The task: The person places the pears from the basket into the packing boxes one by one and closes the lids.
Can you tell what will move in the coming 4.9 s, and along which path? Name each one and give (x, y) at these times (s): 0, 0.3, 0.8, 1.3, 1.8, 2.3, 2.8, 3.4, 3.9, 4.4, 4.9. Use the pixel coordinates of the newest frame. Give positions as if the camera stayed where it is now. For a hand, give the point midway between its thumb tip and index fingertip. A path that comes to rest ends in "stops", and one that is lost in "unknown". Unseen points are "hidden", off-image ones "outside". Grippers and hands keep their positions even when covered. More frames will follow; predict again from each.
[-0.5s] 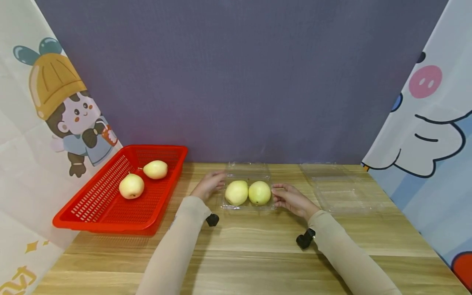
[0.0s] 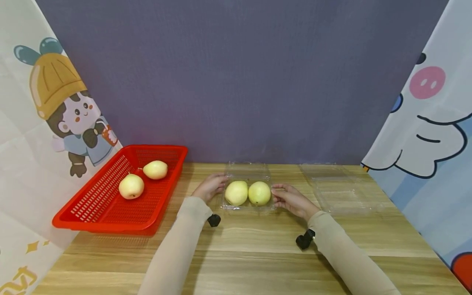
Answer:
left hand: (228, 177) (230, 177) (229, 175) (230, 173) (229, 171) (229, 169) (227, 167) (225, 165) (225, 166) (226, 168) (226, 171)

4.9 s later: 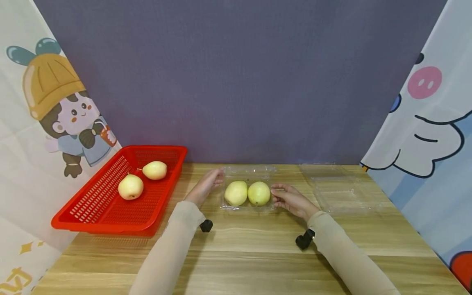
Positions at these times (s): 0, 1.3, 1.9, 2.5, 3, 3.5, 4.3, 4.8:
left hand: (225, 171) (225, 180) (225, 183) (225, 184) (225, 184) (226, 184) (225, 184) (223, 193)
right hand: (274, 190) (275, 190) (276, 190) (276, 190) (277, 196) (277, 202) (275, 210) (275, 210)

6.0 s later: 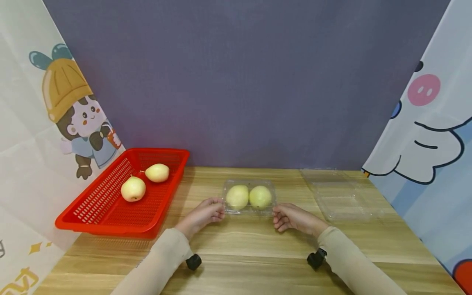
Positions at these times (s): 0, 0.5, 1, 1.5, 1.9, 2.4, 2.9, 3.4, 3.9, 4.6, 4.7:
left hand: (225, 208) (226, 207) (226, 208) (226, 208) (226, 208) (226, 208) (225, 202) (234, 197) stops
right hand: (275, 215) (275, 215) (275, 215) (275, 215) (275, 215) (276, 215) (275, 215) (275, 215) (275, 215) (278, 200) (279, 198)

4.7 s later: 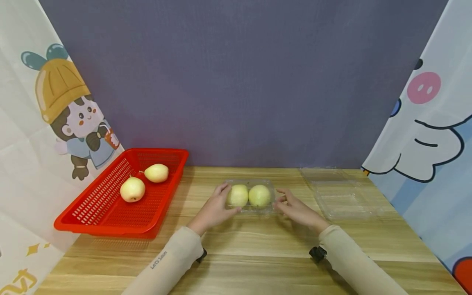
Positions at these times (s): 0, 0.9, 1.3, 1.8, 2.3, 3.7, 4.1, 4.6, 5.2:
clear plastic clamshell box with two pears: (249, 197) (249, 197) (248, 196) (246, 194) (239, 191) (224, 184) (222, 182) (219, 178) (218, 175)
right hand: (278, 197) (265, 203) (264, 203) (261, 201) (253, 197) (236, 188) (233, 187) (230, 183) (227, 178)

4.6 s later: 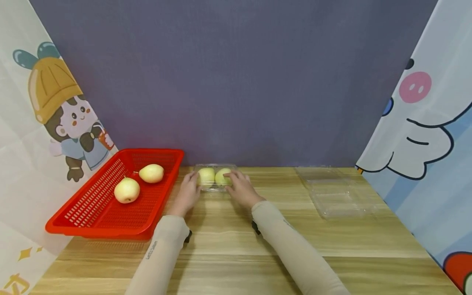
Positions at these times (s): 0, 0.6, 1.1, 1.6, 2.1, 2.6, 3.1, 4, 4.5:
right hand: (226, 182) (223, 177) (223, 176) (223, 176) (224, 176) (224, 177) (225, 180) (236, 186) (250, 188)

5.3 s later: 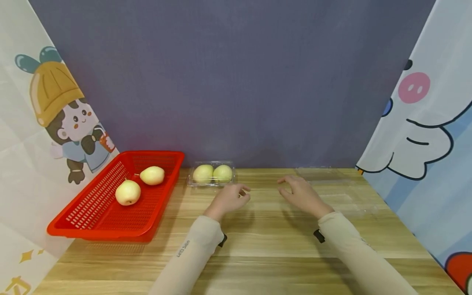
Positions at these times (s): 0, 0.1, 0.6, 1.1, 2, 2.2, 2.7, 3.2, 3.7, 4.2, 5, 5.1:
empty clear plastic clamshell box: (330, 193) (330, 193) (330, 193) (330, 193) (330, 193) (330, 193) (330, 193) (325, 193) (318, 193) (313, 193) (303, 192) (301, 192)
left hand: (252, 194) (255, 194) (273, 197) (284, 201) (302, 206) (304, 206) (306, 207) (307, 206) (308, 206) (301, 204) (289, 202) (287, 201)
right hand: (280, 187) (284, 187) (304, 185) (328, 184) (370, 188) (373, 190) (371, 198) (369, 198) (359, 198) (352, 199) (338, 201) (337, 201)

